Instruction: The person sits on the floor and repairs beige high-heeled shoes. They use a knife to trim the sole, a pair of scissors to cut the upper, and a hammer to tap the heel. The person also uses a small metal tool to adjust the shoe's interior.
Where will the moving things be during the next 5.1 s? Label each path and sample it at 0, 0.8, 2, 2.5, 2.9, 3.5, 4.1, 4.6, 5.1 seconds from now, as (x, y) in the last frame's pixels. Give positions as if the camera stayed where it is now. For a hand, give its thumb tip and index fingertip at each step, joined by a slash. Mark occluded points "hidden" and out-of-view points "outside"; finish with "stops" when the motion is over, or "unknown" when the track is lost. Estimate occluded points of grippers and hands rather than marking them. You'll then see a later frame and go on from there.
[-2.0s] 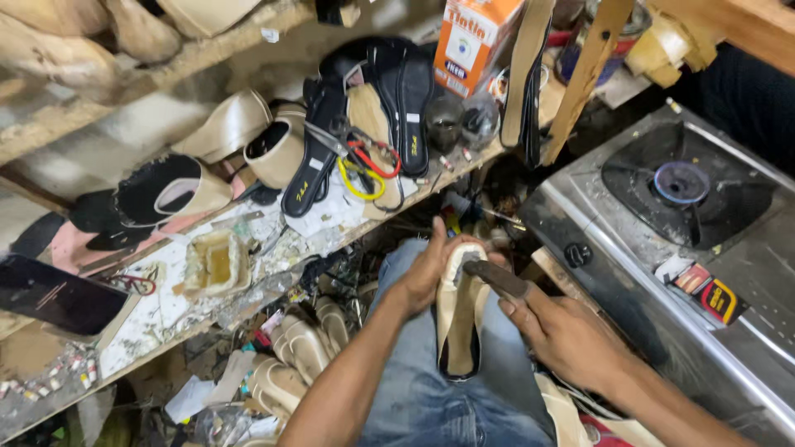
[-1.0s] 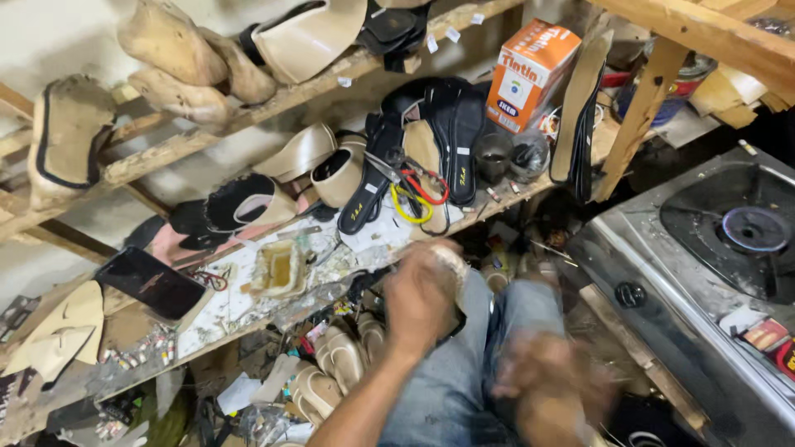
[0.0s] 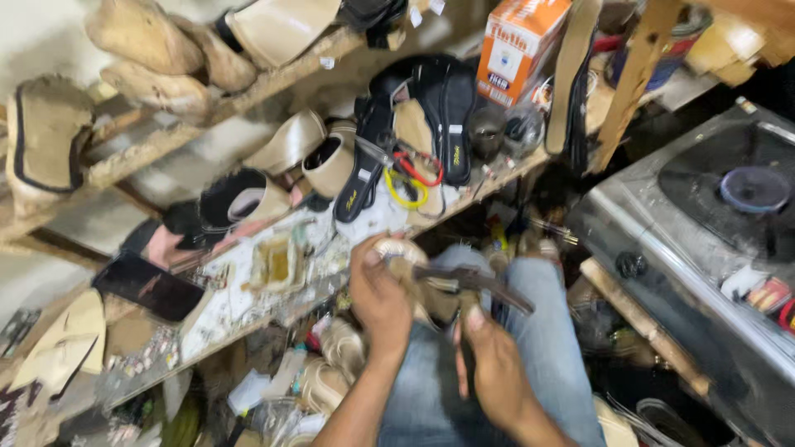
beige shoe on a last: (420, 286) (487, 309) (450, 254) (455, 231) (507, 290) (794, 190) (584, 285) (453, 292) (435, 284)
cobbler's hammer: (470, 313) (431, 415) stops
metal pincers: (400, 149) (400, 149) (400, 149) (400, 149) (400, 149) (400, 149) (400, 149) (400, 149) (421, 135)
left hand: (371, 249)/(390, 238) (375, 260)/(416, 252) (470, 285)/(426, 224) (461, 273)/(421, 214) (474, 250)/(500, 258) (484, 271)/(495, 264) (528, 334)/(535, 265) (430, 315)/(424, 285) (418, 311)/(409, 279)
right hand: (486, 322)/(463, 327) (526, 340)/(552, 271) (456, 259)/(461, 219) (459, 235)/(472, 204) (543, 282)/(487, 295) (760, 239)/outside (630, 300)/(622, 229) (415, 195)/(413, 184) (416, 145)/(422, 143)

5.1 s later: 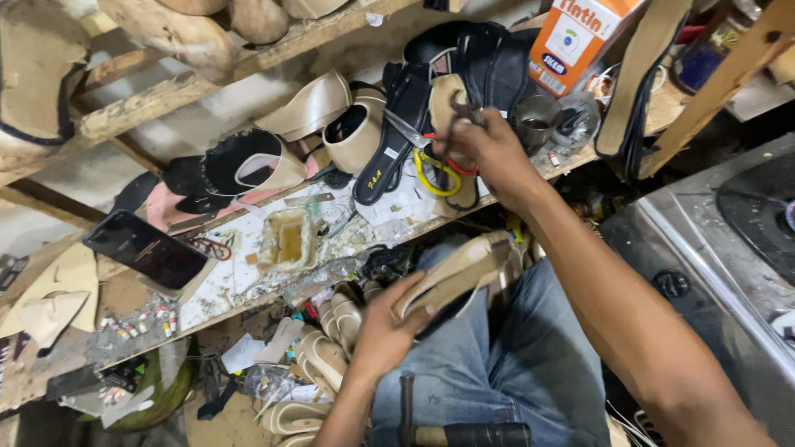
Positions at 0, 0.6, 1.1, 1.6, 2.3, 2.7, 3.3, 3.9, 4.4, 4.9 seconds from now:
beige shoe on a last: (455, 281) (481, 264) (446, 279) (457, 262) (479, 256) (483, 258) (480, 259) (463, 276) (458, 276) (467, 275)
metal pincers: (467, 117) (522, 259) (451, 210) (503, 254) (471, 285) (478, 286) (484, 277) (482, 276) (485, 278) (504, 297)
left hand: (434, 308)/(426, 271) (465, 273)/(466, 248) (429, 309)/(425, 262) (424, 296)/(425, 254) (441, 292)/(440, 251) (452, 284)/(444, 249) (451, 281)/(454, 241) (463, 254)/(464, 234) (466, 256)/(461, 235) (478, 250)/(470, 231)
right hand: (456, 127)/(461, 124) (523, 289)/(511, 264) (470, 231)/(462, 200) (492, 272)/(483, 249) (494, 302)/(491, 290) (494, 298)/(491, 284) (496, 298)/(491, 276) (500, 300)/(496, 282) (475, 286)/(480, 298) (484, 291)/(479, 303)

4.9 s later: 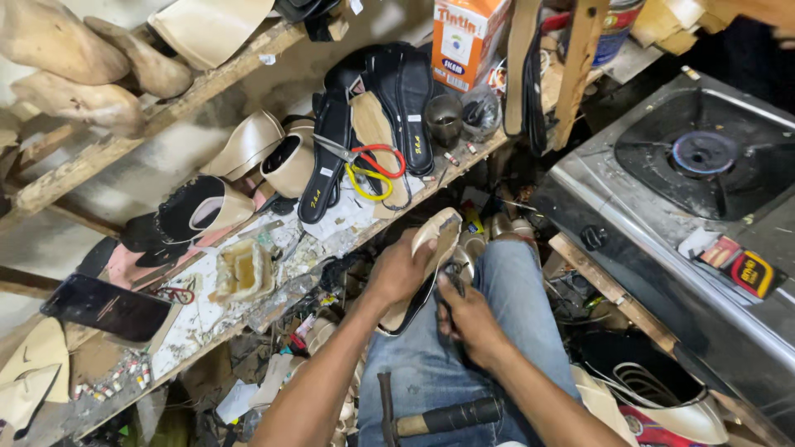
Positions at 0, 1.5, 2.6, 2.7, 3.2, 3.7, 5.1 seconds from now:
beige shoe on a last: (424, 269) (403, 286) (403, 279) (408, 275) (398, 295) (404, 304) (411, 312)
cobbler's hammer: (435, 420) (435, 420) (435, 420) (435, 420) (435, 420) (435, 420) (459, 343)
metal pincers: (455, 281) (428, 293) (431, 285) (422, 277) (424, 274) hidden hidden
left hand: (427, 244)/(419, 229) (406, 297)/(380, 272) (398, 297)/(379, 265) (401, 294)/(383, 260) (402, 268)/(394, 252) (418, 275)/(413, 246) (382, 257)/(417, 252)
right hand: (438, 280)/(439, 293) (443, 311)/(443, 304) (453, 303)/(449, 294) (441, 296)/(439, 290) (439, 294)/(436, 283) (474, 375)/(473, 350) (453, 352)/(461, 333)

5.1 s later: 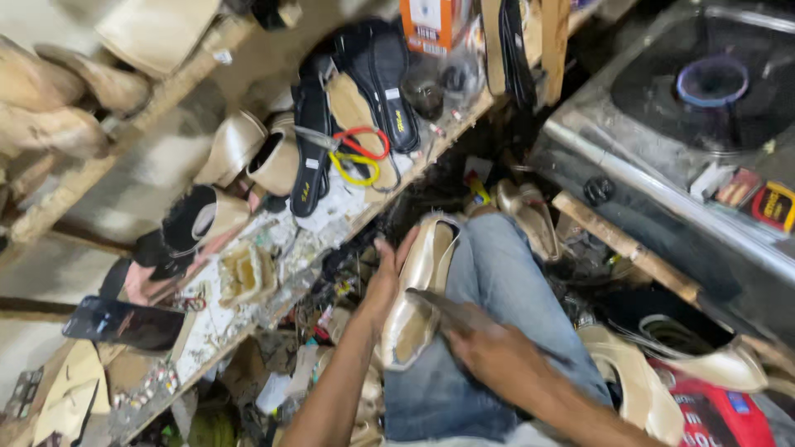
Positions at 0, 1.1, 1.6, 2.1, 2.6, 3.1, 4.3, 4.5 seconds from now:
beige shoe on a last: (417, 292) (400, 294) (391, 311) (394, 304) (463, 276) (513, 243) (587, 220) (504, 255)
cobbler's hammer: (466, 318) (527, 282) (463, 285) (442, 316) hidden hidden (394, 333) (394, 333)
left hand: (380, 241)/(417, 231) (387, 303)/(328, 296) (384, 330)/(341, 330) (385, 328)/(334, 324) (447, 234)/(445, 207) (479, 234)/(497, 219) (499, 261)/(451, 194) (463, 241)/(434, 203)
right hand: (460, 328)/(468, 308) (523, 301)/(499, 321) (490, 294)/(486, 316) (452, 338)/(453, 319) (490, 305)/(495, 274) (499, 286)/(555, 235) (629, 217)/(614, 184) (515, 256)/(512, 222)

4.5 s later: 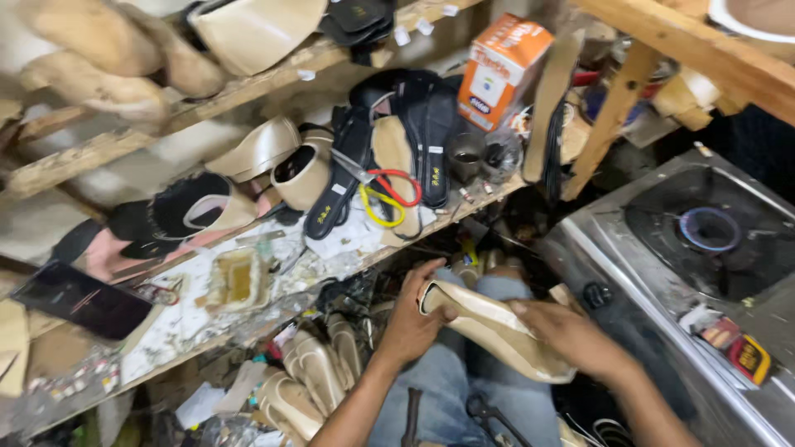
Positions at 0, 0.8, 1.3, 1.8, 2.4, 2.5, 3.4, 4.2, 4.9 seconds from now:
beige shoe on a last: (497, 330) (444, 310) (469, 333) (452, 318) (448, 316) (446, 315) (447, 313) (443, 362) (437, 393)
left hand: (464, 307)/(443, 260) (423, 299)/(428, 286) (418, 317)/(417, 288) (420, 315)/(422, 290) (426, 320)/(422, 290) (429, 317)/(422, 289) (443, 313)/(426, 282) (415, 256)/(441, 274) (429, 309)/(439, 324)
right hand: (509, 335)/(508, 299) (441, 336)/(453, 283) (427, 313)/(430, 294) (441, 336)/(451, 284) (442, 344)/(458, 289) (441, 345)/(457, 289) (450, 339)/(463, 288) (455, 329)/(460, 297) (457, 344)/(436, 316)

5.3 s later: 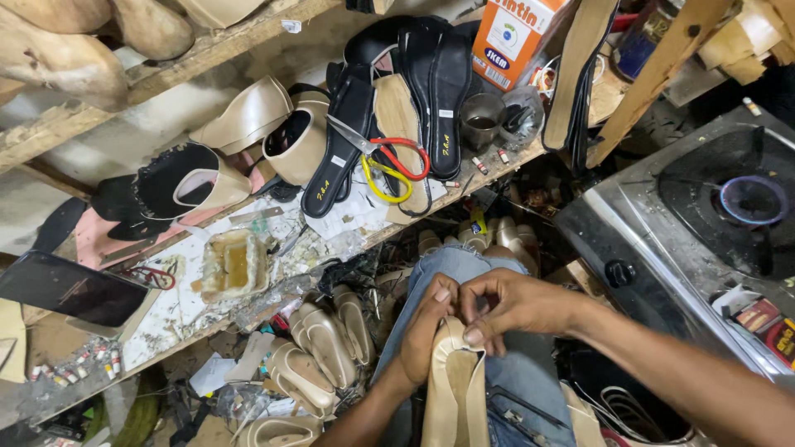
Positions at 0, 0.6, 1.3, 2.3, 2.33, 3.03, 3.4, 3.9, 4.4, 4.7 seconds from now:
beige shoe on a last: (455, 387) (452, 381) (453, 376) (453, 365) (449, 369) (457, 378) (454, 385) (454, 385) (453, 388) (442, 372)
left hand: (444, 290)/(455, 306) (438, 290)/(451, 304) (440, 289)/(452, 302) (445, 290)/(459, 304) (443, 291)/(458, 304) (441, 283)/(458, 295) (438, 287)/(454, 297) (435, 286)/(455, 299) (432, 286)/(454, 297) (437, 334)/(443, 287)
right hand: (468, 337)/(474, 326) (472, 337)/(468, 325) (476, 355)/(470, 327) (465, 360)/(472, 335) (462, 360)/(470, 338) (474, 329)/(472, 319) (475, 337)/(462, 320) (476, 338)/(462, 318) (471, 342)/(465, 314) (517, 357)/(512, 345)

